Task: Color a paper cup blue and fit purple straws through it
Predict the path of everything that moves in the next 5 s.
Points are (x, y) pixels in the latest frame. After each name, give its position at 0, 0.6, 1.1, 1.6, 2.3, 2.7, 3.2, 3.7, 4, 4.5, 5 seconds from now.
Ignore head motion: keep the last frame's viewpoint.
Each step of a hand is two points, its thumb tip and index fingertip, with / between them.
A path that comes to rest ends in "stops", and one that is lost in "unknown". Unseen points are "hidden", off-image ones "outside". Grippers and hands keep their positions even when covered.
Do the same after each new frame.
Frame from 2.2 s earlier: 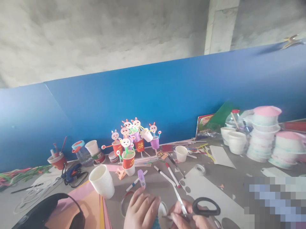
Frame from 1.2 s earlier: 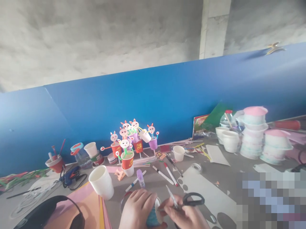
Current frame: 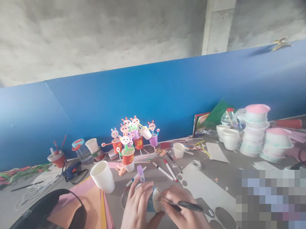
blue-colored paper cup: (152, 201) (152, 202) (151, 205) (149, 203) (150, 205) (149, 204) (151, 205) (151, 210) (152, 208) (151, 207) (152, 212)
black-handled scissors: (180, 205) (181, 204) (182, 206) (182, 209) (180, 212) (181, 214) (182, 213) (184, 223) (183, 214) (184, 210) (184, 214)
left hand: (156, 207)/(154, 191) (153, 202)/(154, 193) (149, 209)/(155, 193) (148, 211)/(151, 196) (147, 206)/(153, 192) (148, 210)/(149, 193) (148, 208)/(154, 192) (160, 220)/(154, 193) (148, 209)/(155, 197) (155, 211)/(151, 194) (154, 215)/(157, 194)
right hand: (164, 197)/(163, 208) (163, 197)/(163, 211) (164, 198)/(166, 214) (162, 199)/(161, 213) (161, 201)/(157, 211) (160, 203)/(156, 212) (163, 200)/(162, 214) (163, 209)/(163, 226) (163, 205)/(163, 218) (165, 203)/(164, 213) (163, 206)/(161, 219)

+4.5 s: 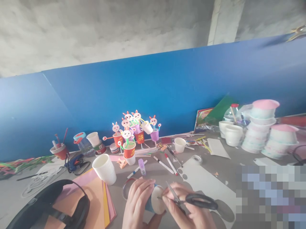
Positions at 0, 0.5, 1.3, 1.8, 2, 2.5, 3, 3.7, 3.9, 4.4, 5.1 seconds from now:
blue-colored paper cup: (153, 199) (154, 203) (154, 213) (155, 211) (156, 205) (156, 203) (155, 199) (155, 199) (156, 199) (155, 201) (155, 202)
black-handled scissors: (186, 202) (186, 207) (192, 211) (190, 205) (190, 203) (190, 208) (187, 204) (189, 209) (189, 207) (189, 212) (188, 213)
left hand: (156, 202)/(153, 187) (156, 206)/(159, 187) outside/(165, 193) outside/(166, 196) (161, 222)/(160, 187) (161, 212)/(159, 186) (159, 204)/(157, 191) (157, 206)/(154, 194) (156, 202)/(153, 190) (159, 208)/(154, 190) (162, 211)/(156, 191)
right hand: (167, 196)/(166, 205) (166, 199)/(163, 210) (167, 209)/(168, 224) (168, 206)/(168, 216) (169, 198)/(169, 210) (169, 197)/(165, 202) (168, 197)/(165, 201) (168, 196)/(165, 204) (167, 197)/(165, 207) (168, 199)/(165, 210) (167, 199)/(165, 211)

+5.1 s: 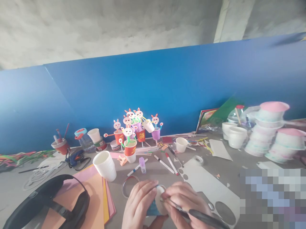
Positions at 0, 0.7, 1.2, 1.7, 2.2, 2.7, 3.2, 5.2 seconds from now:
blue-colored paper cup: (156, 202) (156, 201) (154, 200) (155, 199) (156, 199) (155, 200) (156, 204) (165, 193)
black-handled scissors: (190, 215) (186, 206) (189, 209) (188, 204) (186, 200) (186, 203) (186, 206) (186, 180)
left hand: (162, 211)/(157, 191) (161, 211)/(158, 194) (154, 204)/(153, 186) (157, 201)/(153, 192) (156, 203)/(154, 196) (157, 201)/(154, 191) (158, 206)/(155, 194) (146, 198)/(153, 184)
right hand: (169, 200)/(167, 212) (168, 197)/(164, 203) (169, 195)/(166, 205) (169, 197)/(167, 200) (169, 195)/(165, 198) (171, 196)/(166, 200) (169, 198)/(163, 203) (175, 174)/(176, 179)

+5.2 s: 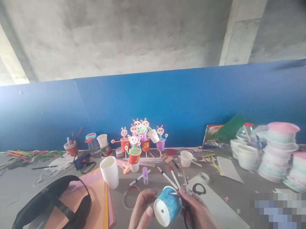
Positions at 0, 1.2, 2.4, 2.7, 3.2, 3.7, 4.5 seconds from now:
blue-colored paper cup: (167, 206) (163, 203) (162, 199) (161, 205) (158, 207) stops
black-handled scissors: (189, 195) (183, 188) (185, 192) (186, 196) (185, 197) stops
left hand: (148, 208)/(155, 195) (159, 193)/(164, 191) (160, 194)/(159, 185) (159, 193)/(159, 191) (158, 193)/(158, 199) (159, 192)/(163, 199) (158, 191)/(158, 197)
right hand: (178, 187)/(178, 193) (173, 185)/(170, 188) (171, 190)/(167, 191) (169, 192)/(166, 193) (169, 196)/(165, 199) (168, 197)/(164, 197) (169, 194)/(165, 196)

